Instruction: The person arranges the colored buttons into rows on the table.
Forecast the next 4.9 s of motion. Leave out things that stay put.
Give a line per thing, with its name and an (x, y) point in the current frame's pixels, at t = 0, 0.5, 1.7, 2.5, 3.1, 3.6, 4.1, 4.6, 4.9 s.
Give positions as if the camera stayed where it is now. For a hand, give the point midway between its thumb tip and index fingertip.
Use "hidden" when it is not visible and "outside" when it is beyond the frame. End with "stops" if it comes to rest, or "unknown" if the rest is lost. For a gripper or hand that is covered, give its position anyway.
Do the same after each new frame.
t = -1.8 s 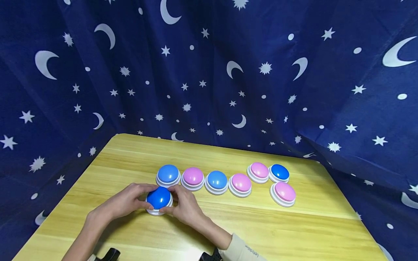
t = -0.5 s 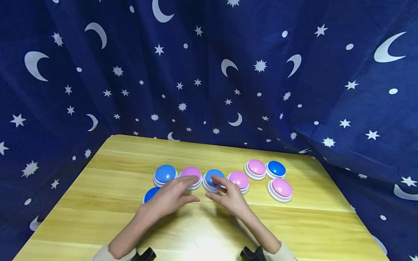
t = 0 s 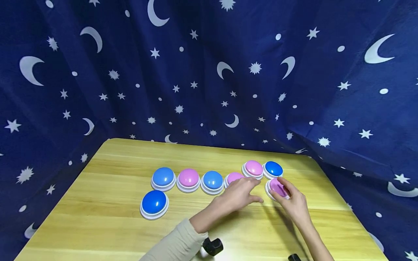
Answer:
pink button with white base: (278, 188) (280, 189) (280, 190) (280, 188) (257, 190) (221, 197) (192, 201) (187, 204) (187, 204)
left hand: (267, 193) (283, 198) (279, 196) (280, 191) (257, 194) (221, 202) (189, 207) (183, 213) (185, 213)
right hand: (279, 186) (294, 194) (289, 195) (289, 191) (266, 194) (229, 201) (198, 206) (192, 208) (192, 208)

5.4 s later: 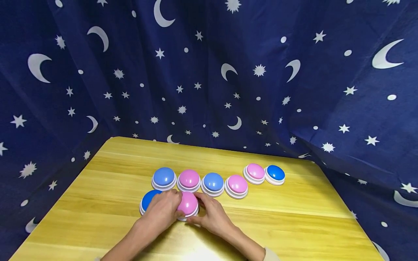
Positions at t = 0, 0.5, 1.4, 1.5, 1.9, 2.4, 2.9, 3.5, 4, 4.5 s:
pink button with white base: (255, 173) (255, 173) (255, 173) (255, 173) (255, 172) (255, 172) (259, 169) (259, 171) (246, 186) (227, 205)
left hand: (185, 212) (207, 194) (250, 164) (250, 165) (253, 169) (257, 175) (262, 173) (260, 177) (247, 194) (227, 214)
right hand: (192, 209) (219, 197) (266, 181) (266, 181) (266, 180) (266, 178) (271, 175) (273, 176) (259, 190) (238, 209)

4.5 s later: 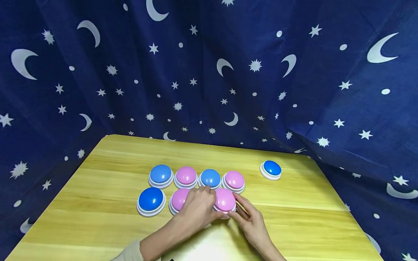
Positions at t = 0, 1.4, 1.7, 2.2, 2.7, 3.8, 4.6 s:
pink button with white base: (224, 202) (214, 207) stops
left hand: (224, 211) (214, 214) (214, 214) (232, 199) (260, 175) (271, 173) (274, 169)
right hand: (235, 205) (224, 210) (224, 210) (240, 199) (281, 177) (281, 174) (282, 171)

